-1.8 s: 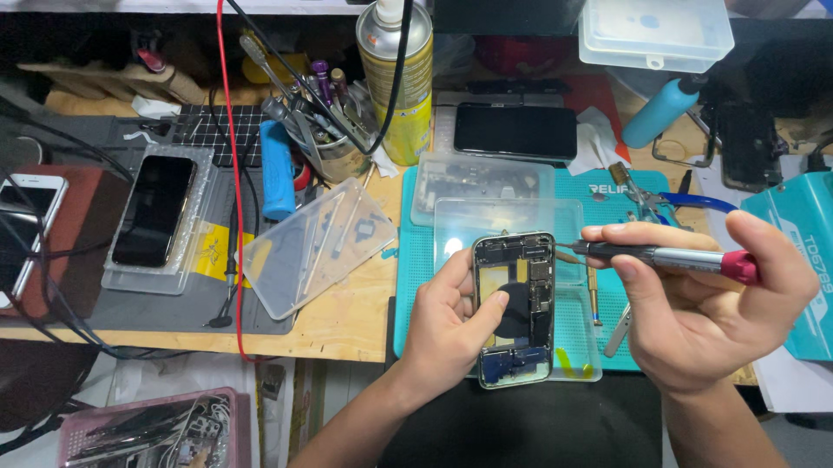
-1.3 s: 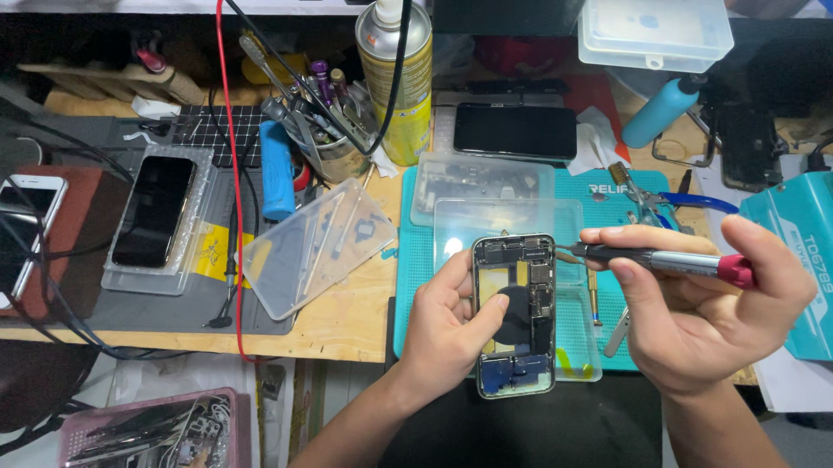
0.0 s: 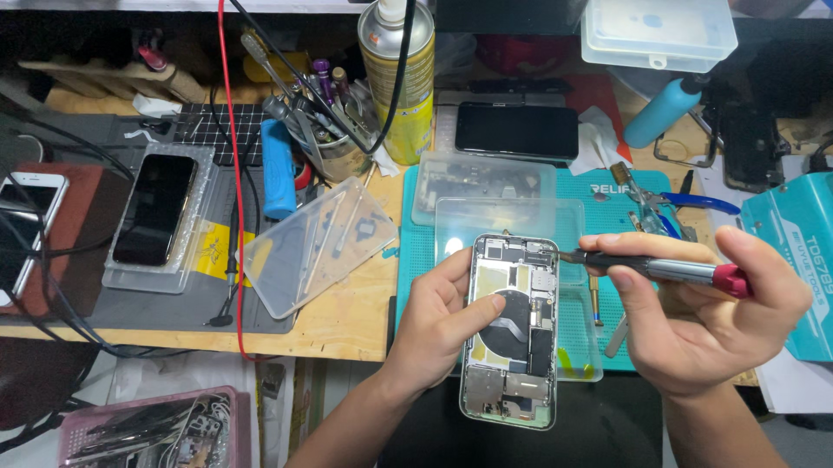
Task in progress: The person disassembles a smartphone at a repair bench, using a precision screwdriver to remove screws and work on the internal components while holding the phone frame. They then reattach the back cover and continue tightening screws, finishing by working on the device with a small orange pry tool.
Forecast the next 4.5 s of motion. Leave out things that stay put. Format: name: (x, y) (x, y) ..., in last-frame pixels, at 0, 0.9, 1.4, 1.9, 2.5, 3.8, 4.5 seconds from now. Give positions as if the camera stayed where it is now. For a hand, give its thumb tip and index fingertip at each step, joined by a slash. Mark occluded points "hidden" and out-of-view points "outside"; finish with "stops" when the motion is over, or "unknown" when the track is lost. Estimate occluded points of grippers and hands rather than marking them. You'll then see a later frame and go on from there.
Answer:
opened smartphone frame with exposed internals: (510, 329) (507, 334) (503, 333) (502, 334) (503, 333) (510, 306) (507, 311)
silver precision screwdriver with red cap: (661, 269) (663, 272) (664, 274) (664, 274) (663, 274) (628, 251) (620, 251)
right hand: (611, 269)/(716, 228) (614, 271)/(720, 235) (616, 272)/(724, 236) (617, 273)/(720, 235) (616, 272)/(716, 234) (595, 251)/(674, 205) (594, 244)/(669, 206)

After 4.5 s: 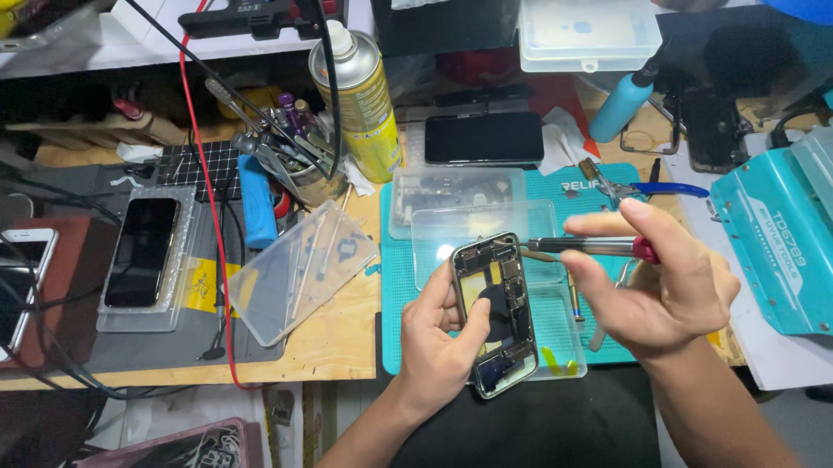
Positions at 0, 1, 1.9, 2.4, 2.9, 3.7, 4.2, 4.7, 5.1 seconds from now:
opened smartphone frame with exposed internals: (495, 315) (484, 308) (487, 313) (489, 313) (488, 311) (484, 263) (518, 265) (519, 293) (481, 258)
silver precision screwdriver with red cap: (592, 246) (581, 238) (578, 238) (597, 245) (623, 252) (588, 232) (592, 217) (584, 235) (593, 219)
left hand: (486, 303)/(478, 252) (476, 300)/(464, 247) (479, 306)/(469, 252) (479, 302)/(472, 251) (479, 300)/(473, 251) (442, 270)/(437, 239) (480, 296)/(478, 256) (497, 284)/(510, 259) (455, 255)/(458, 217)
right hand: (568, 241)/(630, 198) (563, 241)/(619, 188) (547, 239)/(613, 192) (544, 258)/(645, 200) (567, 255)/(710, 187) (550, 250)/(548, 238) (550, 235)/(545, 214) (545, 250)/(541, 222) (551, 232)/(551, 212)

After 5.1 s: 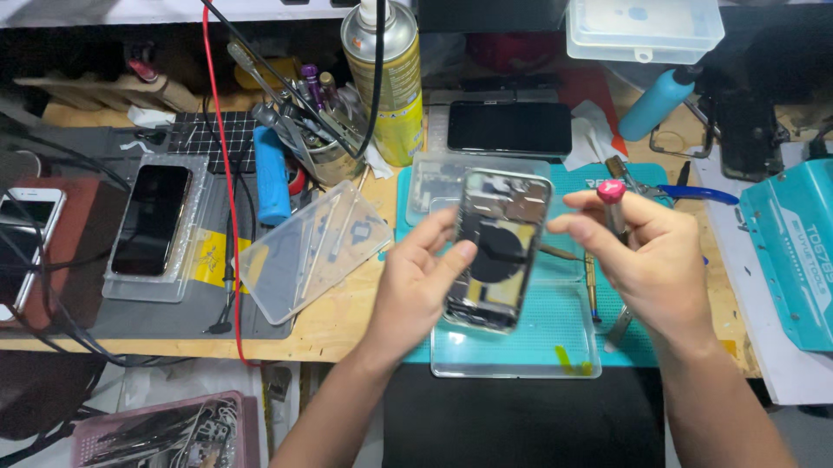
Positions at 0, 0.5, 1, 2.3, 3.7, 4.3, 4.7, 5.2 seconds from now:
opened smartphone frame with exposed internals: (496, 251) (441, 232) (432, 227) (446, 209) (437, 215) (465, 222) (476, 222) (479, 224)
silver precision screwdriver with red cap: (614, 218) (555, 238) (514, 306) (576, 297) (575, 289) (562, 302) (555, 297) (552, 300)
left hand: (470, 245)/(475, 207) (469, 254)/(444, 190) (460, 248)/(422, 177) (454, 239)/(430, 169) (442, 242)/(413, 174) (468, 250)/(443, 178) (449, 224)/(451, 177) (456, 225)/(455, 178)
right hand: (570, 229)/(570, 208) (540, 251)/(542, 241) (506, 318)/(492, 300) (552, 309)/(551, 292) (563, 306)/(564, 289) (564, 311)/(547, 285) (557, 308)/(557, 288) (539, 313)/(540, 289)

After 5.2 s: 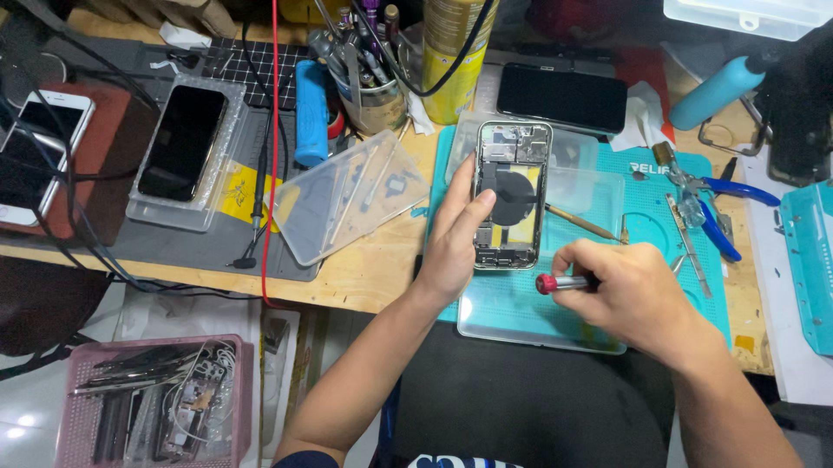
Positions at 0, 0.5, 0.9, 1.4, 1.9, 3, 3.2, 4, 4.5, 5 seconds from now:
opened smartphone frame with exposed internals: (510, 196) (504, 195) (472, 182) (476, 187) (488, 195) (491, 198) (503, 204) (484, 197) (471, 194) (461, 194)
silver precision screwdriver with red cap: (570, 282) (595, 265) (575, 292) (568, 278) (613, 246) (574, 288) (557, 272) (652, 265) (614, 285) (576, 272)
left hand: (488, 194)/(490, 147) (485, 194)/(484, 146) (446, 180)/(451, 138) (453, 183)/(457, 142) (465, 186)/(470, 146) (469, 190)/(473, 149) (484, 196)/(484, 155) (464, 187)/(469, 150) (448, 183)/(455, 148) (438, 181)/(448, 147)
right hand: (554, 294)/(560, 269) (574, 278)/(567, 255) (569, 306)/(571, 285) (561, 290)/(562, 270) (593, 256)/(589, 240) (569, 298)/(575, 276) (544, 282)/(546, 258) (633, 261)/(629, 256) (604, 284)/(598, 277) (567, 275)/(562, 265)

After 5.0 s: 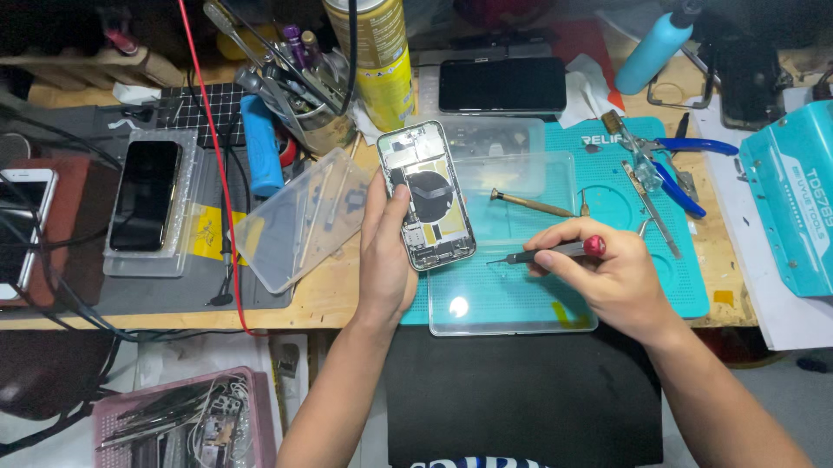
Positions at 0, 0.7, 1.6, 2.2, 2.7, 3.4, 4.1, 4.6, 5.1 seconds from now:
opened smartphone frame with exposed internals: (427, 196) (486, 197) (425, 183) (425, 184) (435, 184) (464, 177) (473, 190) (477, 192) (494, 197)
silver precision screwdriver with red cap: (554, 252) (615, 227) (595, 237) (570, 250) (587, 250) (667, 218) (680, 197) (681, 206) (623, 230)
left hand: (401, 188)/(407, 152) (474, 203)/(466, 150) (402, 187)/(397, 141) (401, 188)/(401, 143) (409, 186)/(411, 144) (402, 166)/(460, 140) (479, 198)/(454, 139) (427, 171)/(494, 152) (442, 177)/(513, 162)
right hand: (546, 257)/(540, 248) (585, 237)/(583, 219) (577, 249)/(580, 233) (558, 260)/(554, 245) (576, 259)/(573, 242) (653, 213)/(647, 201) (699, 186)/(673, 200) (692, 198)/(675, 201) (603, 235)/(608, 213)

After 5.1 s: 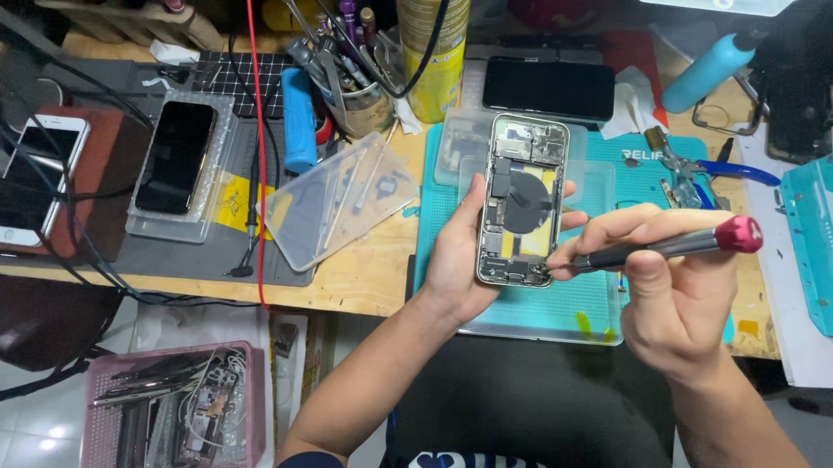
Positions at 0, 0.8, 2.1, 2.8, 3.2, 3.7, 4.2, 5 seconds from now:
opened smartphone frame with exposed internals: (523, 200) (529, 198) (451, 181) (445, 178) (449, 177) (465, 178) (511, 204) (455, 183)
silver precision screwdriver with red cap: (661, 248) (721, 226) (598, 272) (524, 253) (524, 255) (562, 252) (655, 254) (630, 240)
left hand: (473, 174)/(547, 167) (544, 254)/(503, 151) (410, 175)/(461, 144) (453, 202)/(436, 144) (458, 202)/(439, 144) (476, 205)/(448, 139) (461, 170)/(535, 164) (406, 162)/(466, 138)
right hand: (640, 251)/(646, 229) (721, 223)/(710, 205) (566, 283)/(568, 269) (504, 266)/(498, 244) (504, 268)/(497, 248) (538, 261)/(531, 248) (615, 264)/(618, 244) (614, 240)/(594, 247)

